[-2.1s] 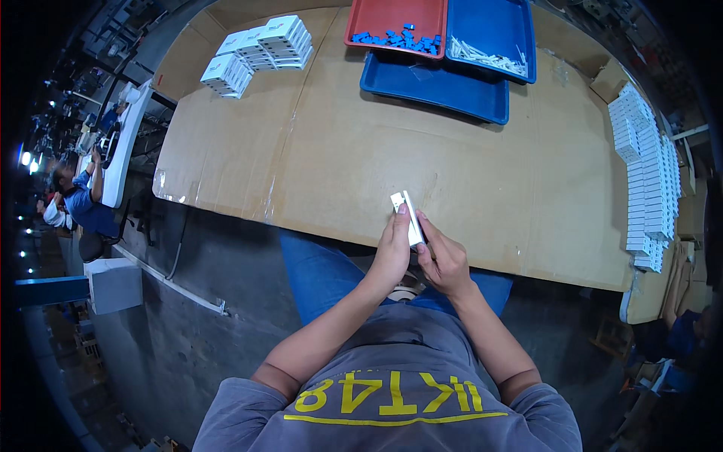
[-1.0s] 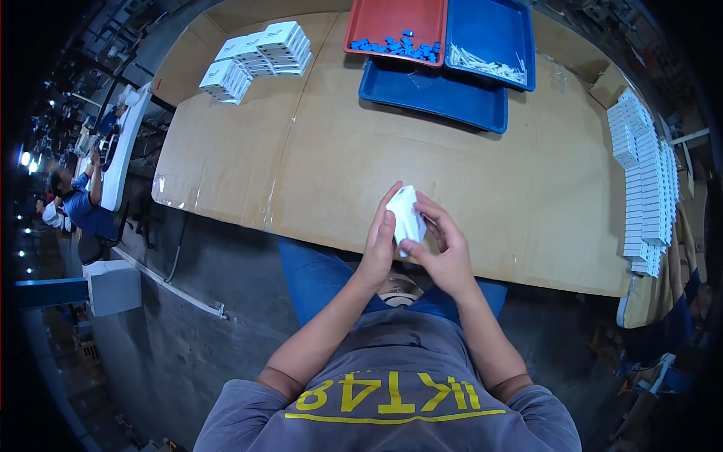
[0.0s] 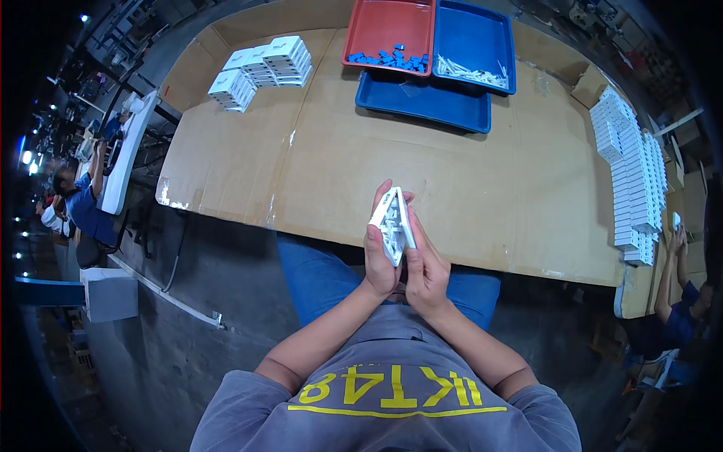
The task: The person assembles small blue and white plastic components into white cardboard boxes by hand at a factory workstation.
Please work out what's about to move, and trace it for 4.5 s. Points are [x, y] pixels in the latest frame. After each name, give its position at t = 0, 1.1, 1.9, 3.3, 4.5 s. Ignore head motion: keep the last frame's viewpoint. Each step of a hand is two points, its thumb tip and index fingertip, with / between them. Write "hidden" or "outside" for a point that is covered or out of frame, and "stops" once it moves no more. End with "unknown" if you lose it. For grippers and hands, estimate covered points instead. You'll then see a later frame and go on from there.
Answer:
white square plastic housing with moulded interior: [387, 226] [387, 192] [389, 171] stops
flat white square cover plate: [407, 220] [436, 202] [433, 180] stops
small clear plastic bag: hidden hidden [410, 92] [419, 164] [416, 189]
left hand: [362, 227]/[387, 182] [391, 229]/[395, 206] unknown
right hand: [409, 246]/[411, 218] [437, 233]/[438, 218] [403, 102]/[414, 95] [430, 178]/[426, 177] [426, 189]/[427, 188]

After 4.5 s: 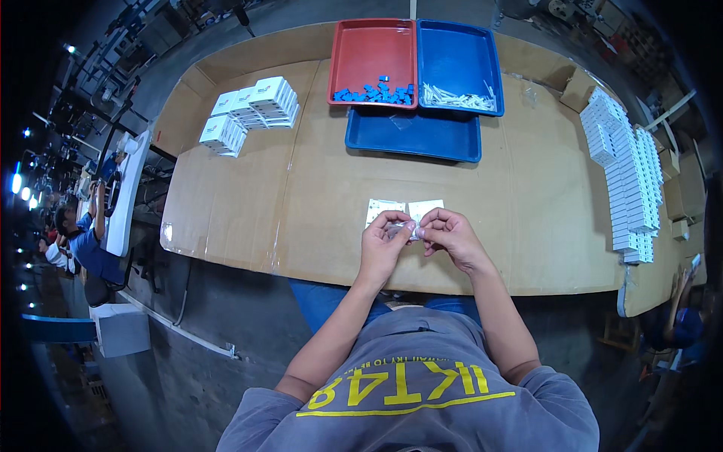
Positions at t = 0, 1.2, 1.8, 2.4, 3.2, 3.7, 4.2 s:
small clear plastic bag: [411, 231] [394, 251] [404, 265] [405, 261] [395, 253] [401, 249] [404, 248]
left hand: [411, 224]/[409, 217] [407, 262]/[404, 234] [413, 253]/[419, 261] [404, 240]/[420, 252] [389, 233]/[411, 240] [394, 229]/[413, 239] [399, 230]/[419, 239]
right hand: [421, 230]/[422, 229] [407, 249]/[402, 251] [421, 238]/[397, 240] [414, 233]/[404, 268] [462, 140]/[457, 137] [434, 103]/[434, 101] [443, 91]/[442, 87]

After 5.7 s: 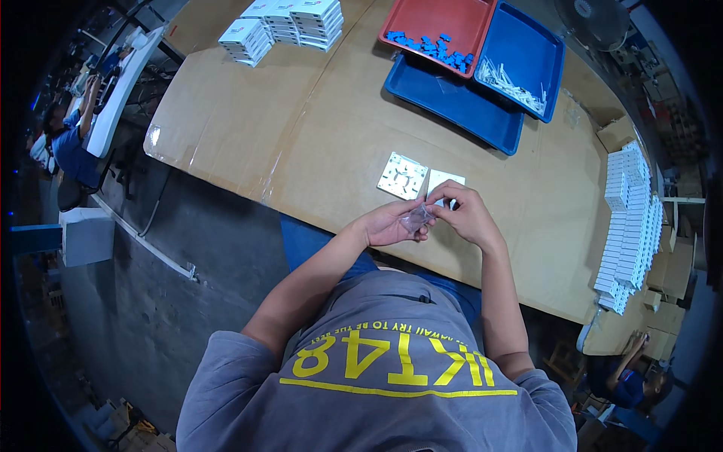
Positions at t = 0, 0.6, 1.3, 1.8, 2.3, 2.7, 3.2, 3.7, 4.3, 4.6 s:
small white plastic pin: hidden hidden hidden hidden [497, 75] [509, 73] [500, 128] [452, 211] [422, 215] hidden
right hand: [432, 207]/[432, 204] [415, 206]/[411, 211] [455, 167]/[450, 169] [511, 88]/[508, 85] [501, 84]/[498, 82] [505, 71]/[506, 66] [504, 133]/[499, 120] [460, 211]/[460, 205] [431, 211]/[425, 204] [436, 202]/[427, 203]

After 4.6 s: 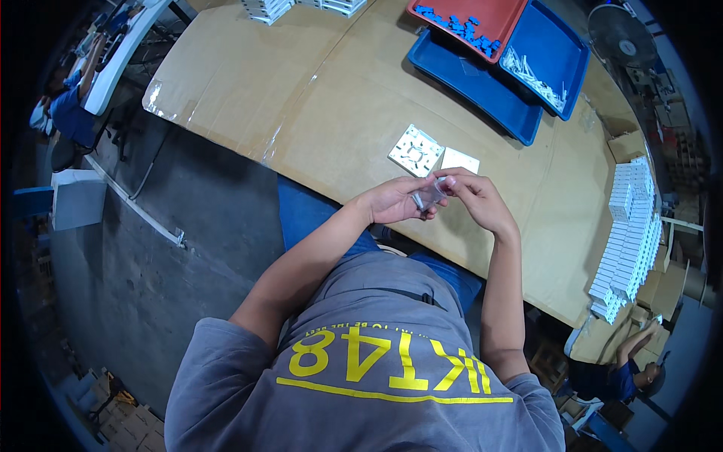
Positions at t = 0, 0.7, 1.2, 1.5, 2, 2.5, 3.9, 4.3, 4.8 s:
small white plastic pin: hidden hidden hidden hidden hidden [529, 66] [437, 187] hidden hidden
right hand: [449, 180]/[438, 180] [429, 188]/[423, 196] [511, 90]/[510, 89] [518, 74]/[517, 73] [511, 72]/[517, 68] [534, 59]/[529, 59] [442, 189]/[439, 184] [435, 183]/[428, 182] [427, 188]/[420, 192]

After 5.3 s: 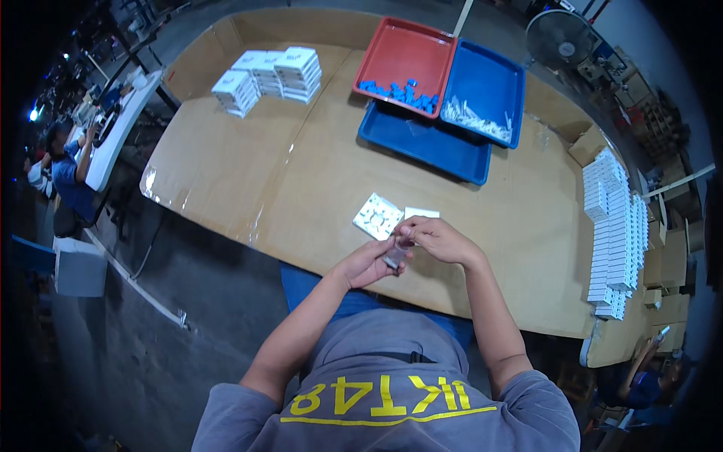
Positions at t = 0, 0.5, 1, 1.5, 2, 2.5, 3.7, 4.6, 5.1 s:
small white plastic pin: hidden [466, 105] [472, 98] [440, 182] [402, 244] hidden hidden hidden hidden
left hand: [389, 237]/[408, 242] [391, 234]/[410, 238] [393, 235]/[413, 241] [395, 233]/[415, 241] [393, 237]/[410, 245] [390, 236]/[408, 246] [391, 239]/[410, 247] [393, 238]/[413, 245] [403, 240]/[422, 246]
right hand: [405, 232]/[400, 238] [469, 104]/[470, 101] [470, 102]/[474, 96] [444, 181]/[443, 177] [412, 247]/[409, 243] [405, 241]/[400, 244] [411, 224]/[406, 230] [454, 105]/[460, 102] [480, 98]/[482, 98]

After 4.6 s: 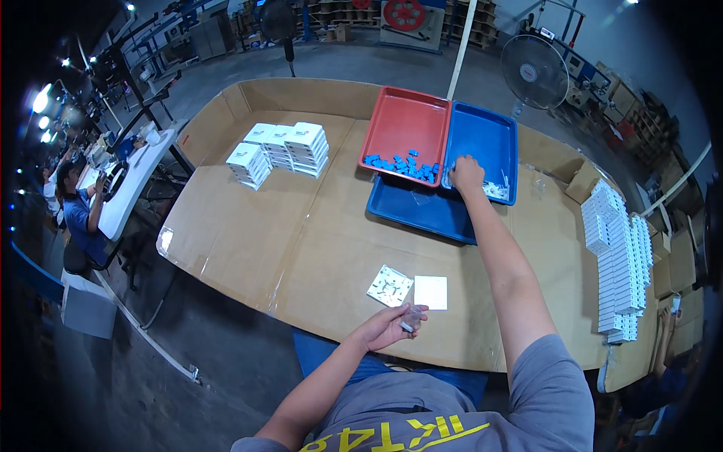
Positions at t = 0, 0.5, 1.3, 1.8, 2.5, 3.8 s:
small clear plastic bag: [411, 319] [418, 318] [431, 311] [433, 331] [407, 362] [401, 355]
small white plastic pin: hidden [478, 166] [452, 292] [439, 323] hidden hidden
left hand: [406, 304]/[425, 309] [416, 305]/[434, 309] [420, 295]/[441, 298] [428, 315]/[443, 320] [404, 356]/[413, 355] [394, 347]/[395, 340]
right hand: [456, 169]/[460, 165] [478, 159]/[481, 158] [471, 283]/[471, 279] [446, 320]/[446, 318] [418, 363]/[419, 355] [415, 350]/[414, 345]

